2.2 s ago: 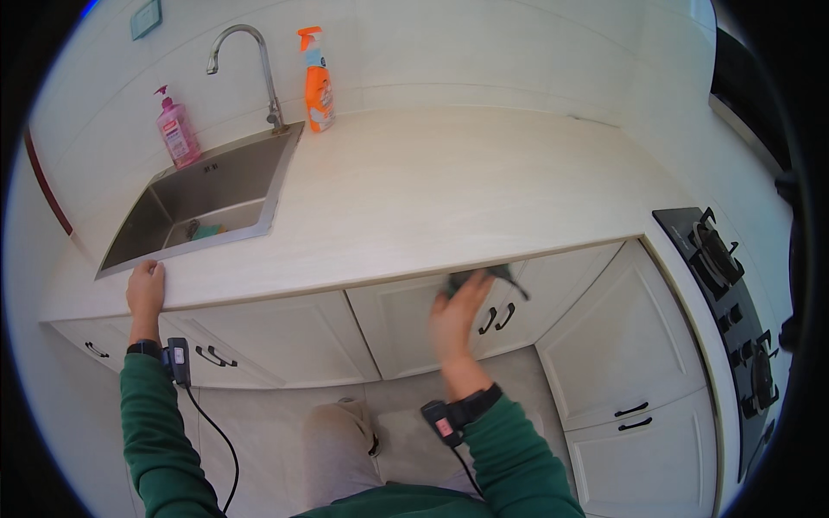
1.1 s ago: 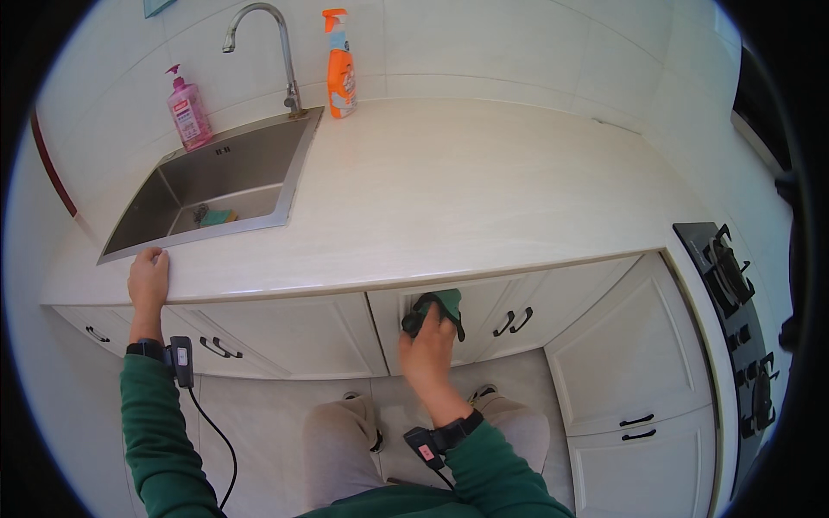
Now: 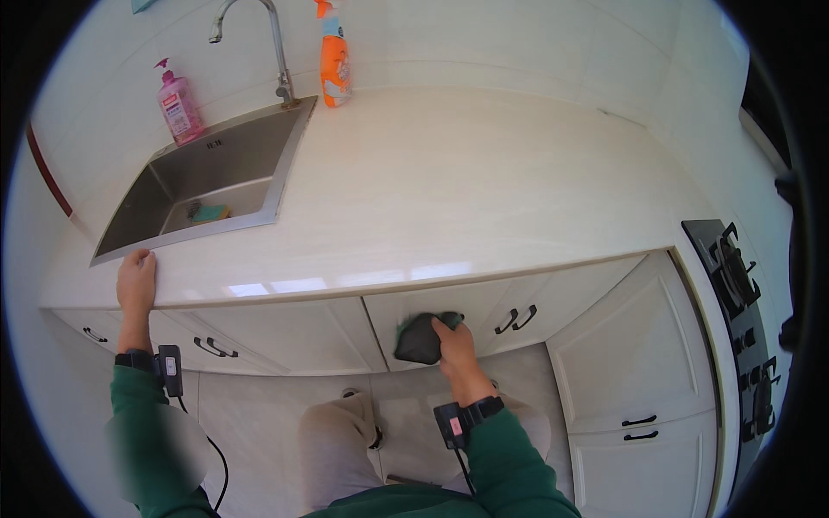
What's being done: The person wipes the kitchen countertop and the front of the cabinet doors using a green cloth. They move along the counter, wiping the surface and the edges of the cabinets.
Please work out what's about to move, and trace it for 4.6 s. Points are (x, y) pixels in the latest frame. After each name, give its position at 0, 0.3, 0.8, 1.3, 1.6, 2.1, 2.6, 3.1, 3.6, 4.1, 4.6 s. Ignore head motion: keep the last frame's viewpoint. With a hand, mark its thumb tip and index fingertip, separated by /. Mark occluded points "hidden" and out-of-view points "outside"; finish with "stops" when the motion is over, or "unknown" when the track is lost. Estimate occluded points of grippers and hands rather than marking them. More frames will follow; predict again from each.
green and dark gray cloth: (425, 337) (420, 342) (408, 376) (399, 355) (398, 349) (390, 346) (382, 342) (417, 309) (545, 305) (521, 319) (510, 351)
left hand: (148, 254)/(146, 252) (143, 256)/(141, 255) (130, 263)/(130, 261) (133, 261)/(134, 260) (135, 260)/(135, 259) (130, 262)/(130, 261) (143, 257)/(143, 257) (145, 254)/(143, 253) (134, 258)/(134, 256) (125, 260)/(127, 258) (126, 260)/(127, 258)
right hand: (434, 316)/(435, 319) (429, 314)/(430, 315) (418, 356)/(422, 352) (407, 347)/(408, 339) (406, 346)/(410, 336) (395, 362)/(399, 356) (392, 332)/(391, 330) (442, 294)/(437, 281) (557, 289)/(566, 275) (522, 316)/(535, 306) (512, 345)/(522, 330)

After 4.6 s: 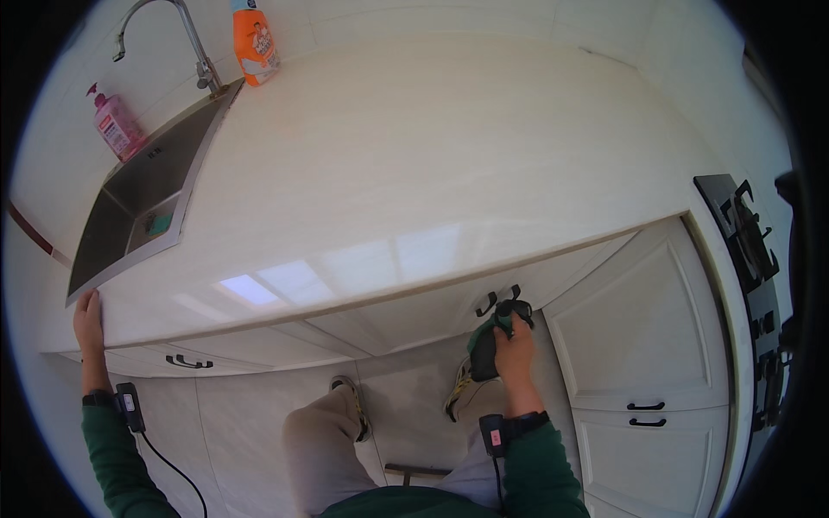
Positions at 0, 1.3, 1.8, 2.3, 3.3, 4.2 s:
green and dark gray cloth: (496, 334) (478, 335) (463, 333) (487, 319) (548, 278) (536, 293)
left hand: (92, 294)/(94, 290) (85, 300)/(88, 297) (84, 298)/(87, 295) (80, 305)/(82, 300) (81, 296)/(78, 289) (304, 284)/(344, 217)
right hand: (498, 327)/(509, 309) (490, 319)/(497, 312) (466, 327)/(482, 316) (467, 329)/(473, 317) (535, 274)/(548, 269) (555, 272)/(546, 279)

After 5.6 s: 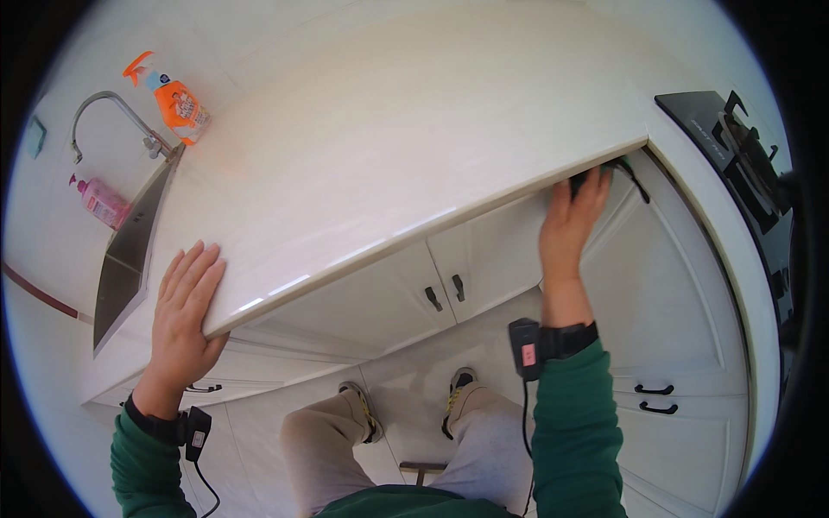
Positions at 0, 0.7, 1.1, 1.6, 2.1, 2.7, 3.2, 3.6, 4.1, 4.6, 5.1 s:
green and dark gray cloth: (593, 176) (579, 268) (546, 283) (507, 299) (468, 315) (459, 314) (437, 322) (419, 328) (388, 311) (434, 270) (298, 304)
left hand: (210, 316)/(220, 261) (200, 318)/(212, 267) (200, 321)/(211, 268) (200, 317)/(214, 267) (205, 315)/(217, 264) (204, 315)/(216, 263) (205, 317)/(217, 266) (212, 315)/(220, 263) (222, 311)/(224, 257) (242, 310)/(224, 258) (235, 290)/(217, 244)
right hand: (556, 179)/(593, 161) (538, 274)/(562, 255) (484, 310)/(491, 297) (501, 299)/(506, 288) (461, 319)/(460, 310) (449, 315)/(464, 292) (434, 335)/(438, 325) (426, 319)/(426, 317) (398, 308)/(401, 298) (409, 285)/(436, 234) (289, 330)/(286, 287)

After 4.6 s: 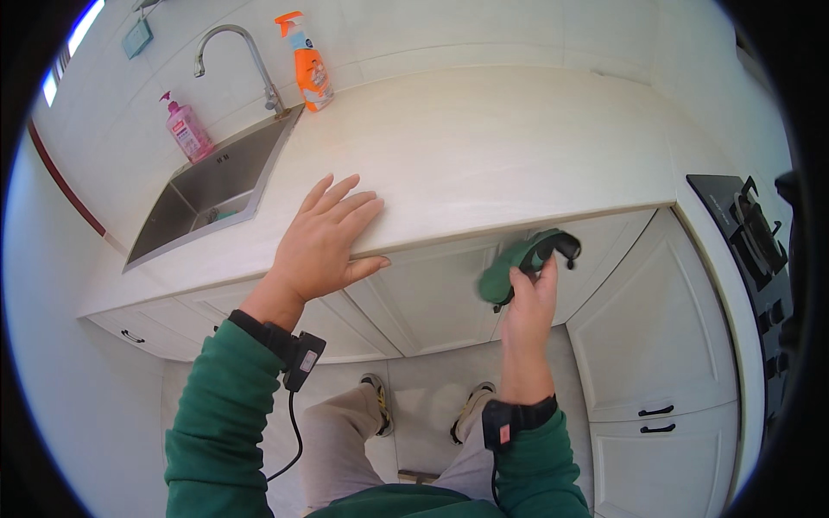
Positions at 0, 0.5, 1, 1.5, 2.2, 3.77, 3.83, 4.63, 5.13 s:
green and dark gray cloth: (525, 262) (402, 267) (372, 374) (393, 377) (221, 319) (208, 304) (207, 304) (298, 301) (324, 292)
left hand: (373, 250)/(377, 201) (377, 230)/(372, 189) (371, 220)/(357, 177) (369, 370)/(365, 342) (212, 322)/(207, 312) (187, 282)/(191, 282) (185, 284)/(191, 286) (278, 284)/(278, 290) (310, 274)/(305, 281)
right hand: (507, 268)/(529, 237) (382, 289)/(398, 250) (370, 367)/(358, 345) (389, 377)/(386, 351) (405, 188)/(417, 163) (423, 195)/(441, 191) stops

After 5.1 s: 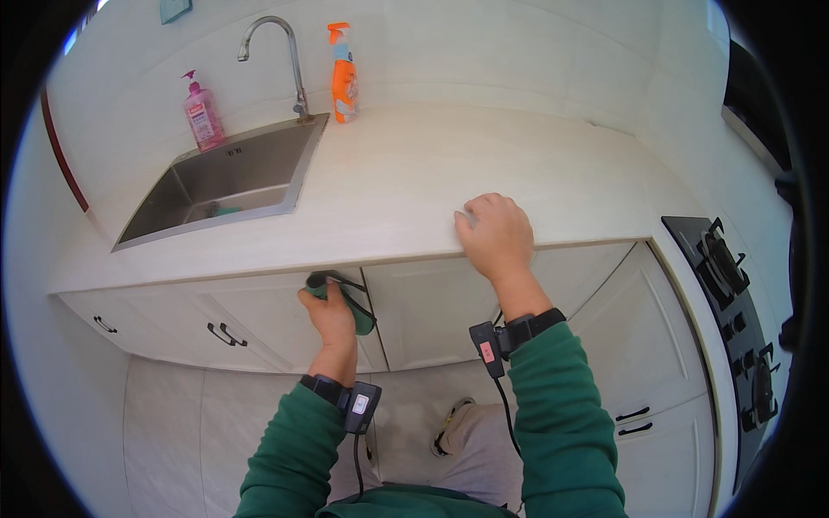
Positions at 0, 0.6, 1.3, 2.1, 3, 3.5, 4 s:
green and dark gray cloth: (339, 297) (209, 303) (257, 306) (275, 345) (263, 329) (266, 322) (269, 315)
left hand: (328, 278)/(320, 285) (189, 276)/(192, 280) (229, 275)/(241, 279) (253, 331)/(263, 331) (240, 316)/(253, 306) (284, 345)/(294, 339) (245, 304)/(260, 287)
right hand: (462, 216)/(472, 213) (466, 214)/(473, 212) (471, 215)/(477, 213) (477, 216)/(482, 208) (479, 217)/(482, 207) (491, 216)/(490, 201) (476, 216)/(481, 206)

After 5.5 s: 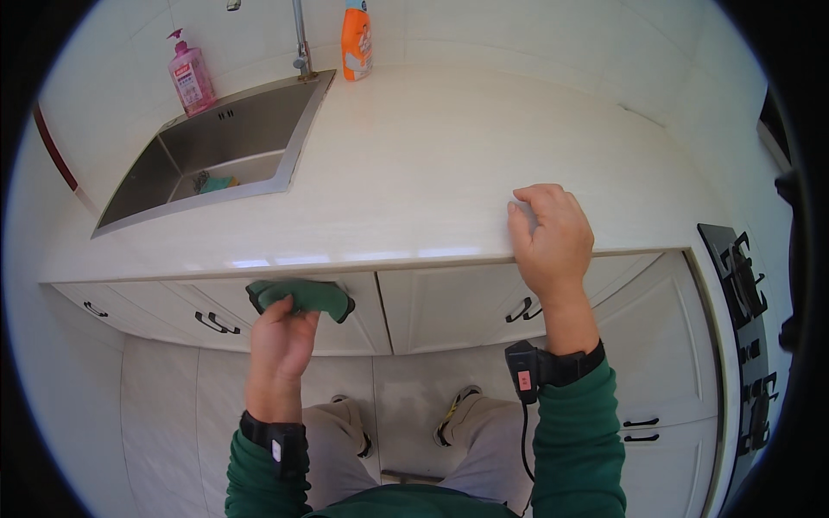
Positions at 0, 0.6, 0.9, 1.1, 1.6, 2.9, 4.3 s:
green and dark gray cloth: (301, 297) (356, 355) (363, 350) (369, 346) (361, 284) (387, 327) (351, 321)
left hand: (287, 296)/(289, 278) (359, 346)/(356, 339) (377, 361)/(375, 350) (374, 346)/(377, 340) (354, 281)/(363, 265) (389, 329)/(391, 317) (364, 327)/(363, 320)
right hand: (517, 208)/(523, 198) (533, 212)/(534, 191) (539, 212)/(539, 191) (533, 211)/(536, 193) (518, 207)/(522, 199) (515, 210)/(531, 220) (513, 207)/(527, 218)

